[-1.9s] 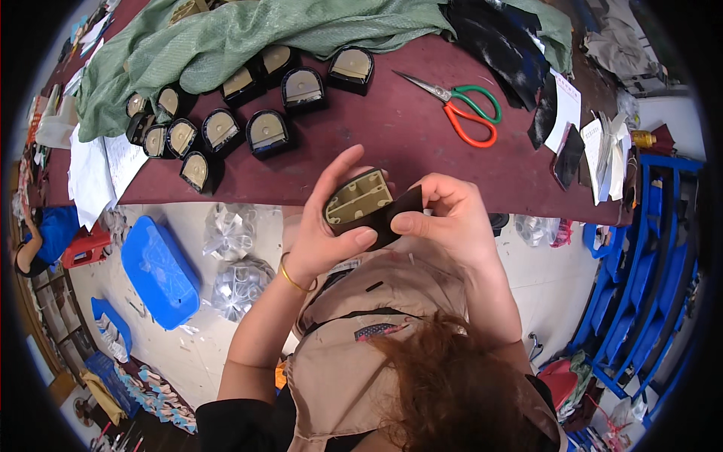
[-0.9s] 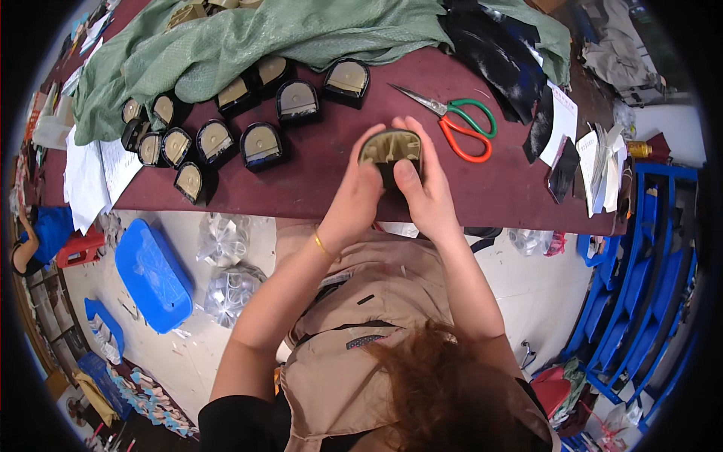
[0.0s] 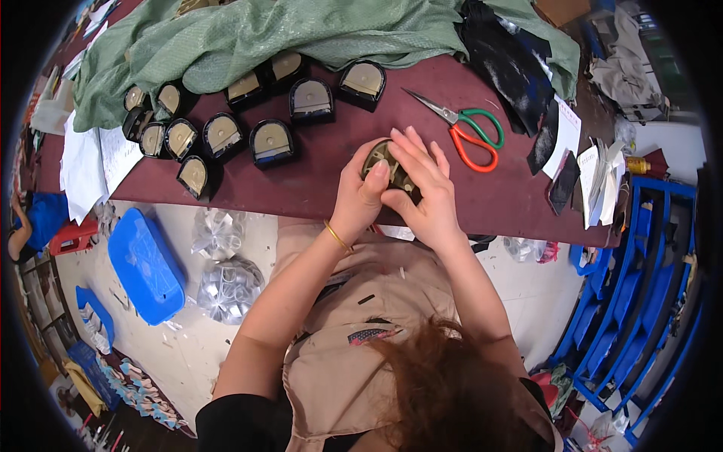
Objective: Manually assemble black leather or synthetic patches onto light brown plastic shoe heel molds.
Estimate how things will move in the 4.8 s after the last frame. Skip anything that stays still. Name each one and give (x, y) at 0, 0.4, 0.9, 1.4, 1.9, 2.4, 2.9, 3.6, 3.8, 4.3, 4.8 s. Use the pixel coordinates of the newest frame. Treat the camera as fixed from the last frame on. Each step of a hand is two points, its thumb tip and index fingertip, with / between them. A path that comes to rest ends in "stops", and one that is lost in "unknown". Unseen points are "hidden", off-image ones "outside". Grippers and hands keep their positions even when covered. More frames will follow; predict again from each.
light brown plastic heel mold: (390, 169) (394, 180) (400, 174) (387, 168) (377, 162) (375, 158) (378, 165) (393, 176) (406, 174) (399, 175) (392, 173)
black leather patch: (393, 194) (392, 202) (425, 191) (379, 176) (371, 190) (346, 169) (350, 176) (376, 206) (420, 204) (419, 207) (369, 200)
left hand: (387, 161)/(390, 142) (360, 149)/(403, 155) (376, 144)/(403, 140) (374, 155)/(373, 128) (366, 154)/(374, 135) (383, 160)/(376, 129) (393, 166)/(389, 135) (390, 162)/(384, 130) (392, 153)/(397, 142) (376, 175)/(390, 142) (399, 194)/(395, 142)
right hand: (372, 202)/(396, 146) (382, 224)/(381, 149) (379, 198)/(408, 137) (378, 181)/(401, 126) (395, 157)/(380, 131) (394, 157)/(389, 122) (409, 141)/(395, 133) (394, 203)/(393, 137) (388, 193)/(408, 137) (383, 189)/(402, 136) (418, 160)/(406, 146)

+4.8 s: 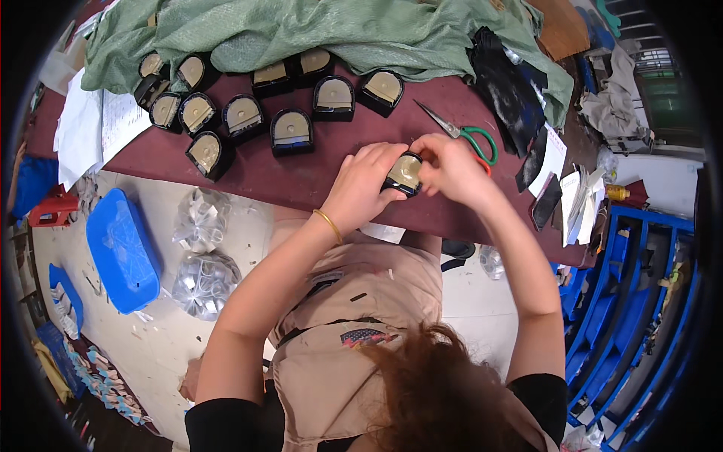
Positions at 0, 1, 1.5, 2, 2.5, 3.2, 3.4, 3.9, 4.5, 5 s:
light brown plastic heel mold: (404, 173) (420, 169) (383, 103) stops
black leather patch: (398, 189) (413, 182) (376, 118) stops
black leather patch: hidden hidden (495, 93) (468, 141) (472, 157) (409, 209) (400, 208) (381, 179) (409, 197) (409, 202)
left hand: (401, 197)/(404, 148) (385, 168)/(381, 136) (360, 157)/(355, 142) (411, 142)/(413, 128) (401, 272)/(398, 274) (411, 187)/(428, 184) (407, 196)/(425, 189) (344, 145)/(369, 144) (397, 200)/(404, 203) (404, 201)/(403, 203)
right hand: (422, 167)/(412, 153) (395, 175)/(432, 140) (471, 97)/(483, 88) (488, 131)/(487, 126) (500, 131)/(490, 124) (489, 182)/(479, 175) (443, 200)/(442, 181) (445, 221)/(434, 213) (417, 180)/(433, 143) (440, 147)/(428, 149)

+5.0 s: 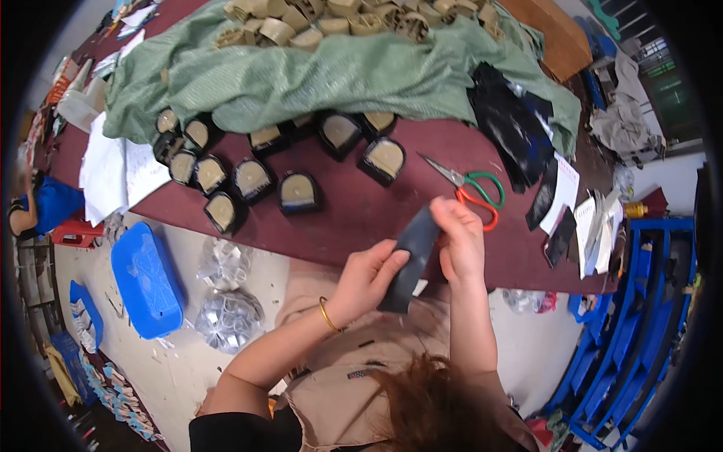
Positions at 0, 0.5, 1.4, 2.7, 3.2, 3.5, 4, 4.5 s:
black leather patch: (411, 255) (451, 197) (428, 305) (419, 309) (416, 316) (411, 304) (401, 323) (418, 300)
light brown plastic heel mold: hidden (294, 15) (418, 259) (390, 271) (414, 288) (388, 271) (398, 293) (419, 283)
left hand: (404, 256)/(405, 257) (292, 6)/outside (408, 282)/(410, 229) (389, 286)/(371, 222) (384, 285)/(414, 248) (390, 305)/(398, 252) (368, 290)/(428, 265) (390, 276)/(410, 257)
right hand: (441, 199)/(429, 202) (483, 163)/(470, 172) (463, 279)/(456, 272) (428, 313)/(440, 301) (427, 321)/(439, 305) (430, 313)/(441, 300) (421, 321)/(428, 302) (448, 299)/(438, 289)

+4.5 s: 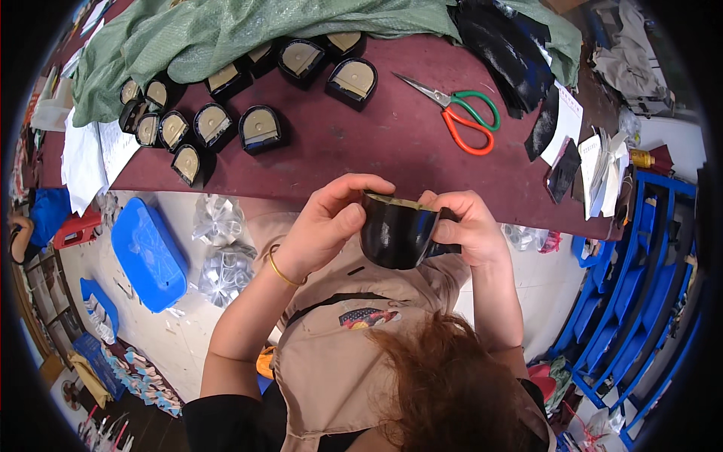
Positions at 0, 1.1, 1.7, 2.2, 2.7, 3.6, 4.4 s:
black leather patch: (399, 235) (383, 213) stops
light brown plastic heel mold: (399, 215) (390, 162) (391, 167) stops
left hand: (359, 208)/(388, 185) (370, 197)/(371, 170) (371, 195)/(378, 173) (373, 196)/(380, 173) (369, 193)/(377, 171) (371, 192)/(378, 171) (363, 196)/(376, 174)
right hand: (434, 234)/(424, 222) (438, 229)/(435, 203) (395, 187)/(415, 158) (401, 189)/(420, 169) (404, 187)/(422, 173) (404, 190)/(424, 178) (413, 194)/(420, 190)

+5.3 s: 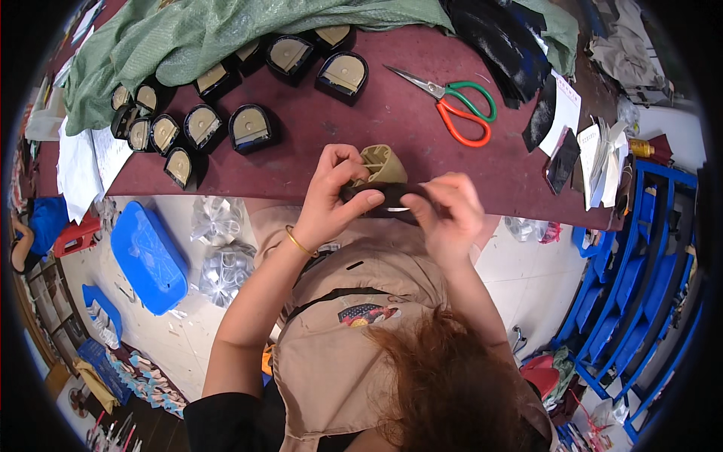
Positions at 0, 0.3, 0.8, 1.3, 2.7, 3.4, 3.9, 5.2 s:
black leather patch: (394, 199) (430, 200) (416, 199) (413, 221) (397, 209) (386, 127) (347, 135) (363, 158)
light brown plastic heel mold: (382, 168) (377, 184) (384, 188) (383, 188) (397, 209) (389, 124) (356, 124) (366, 143)
left hand: (377, 199)/(364, 180) (375, 230)/(361, 205) (372, 241)/(371, 212) (382, 226)/(372, 184) (391, 235)/(419, 178) (342, 121)/(349, 112) (345, 132)/(343, 108) (366, 141)/(362, 121)
right hand: (406, 199)/(417, 185) (428, 190)/(438, 187) (419, 183)/(412, 181) (408, 218)/(412, 207) (400, 234)/(407, 131) (369, 139)/(404, 96) (362, 129)/(372, 101) (362, 161)/(372, 119)

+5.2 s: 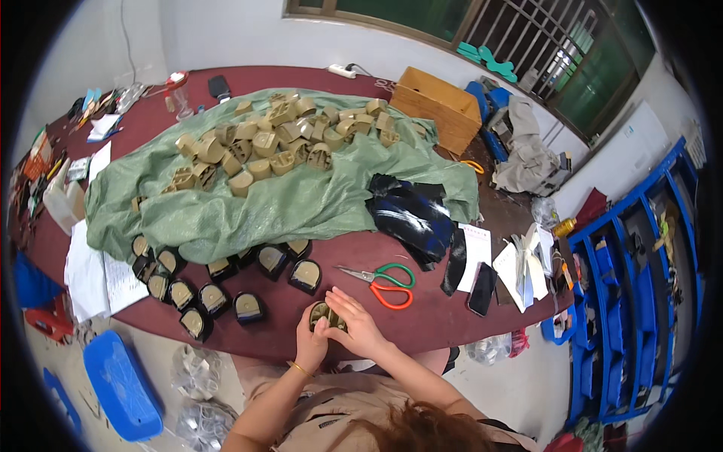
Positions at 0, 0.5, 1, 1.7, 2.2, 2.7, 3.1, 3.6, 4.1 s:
black leather patch: (324, 328) (328, 337) (354, 326) (355, 324) (344, 323) (327, 311) (330, 314) (343, 319) (356, 337)
light brown plastic heel mold: (325, 318) (330, 324) (339, 317) (348, 309) (343, 308) (341, 305) (345, 308) (352, 319) (361, 326)
left hand: (325, 316)/(321, 302) (310, 316)/(329, 309) (322, 305)/(338, 295) (325, 303)/(336, 290) (322, 307)/(334, 289) (336, 311)/(334, 290) (341, 314)/(336, 291) (352, 317)/(352, 296) (357, 317)/(352, 294)
right hand: (324, 330)/(328, 301) (327, 344)/(318, 307) (332, 338)/(342, 294) (342, 327)/(358, 289) (339, 324)/(348, 288) (351, 311)/(347, 288) (348, 310)/(346, 288) (360, 304)/(355, 301) (359, 321)/(355, 305)

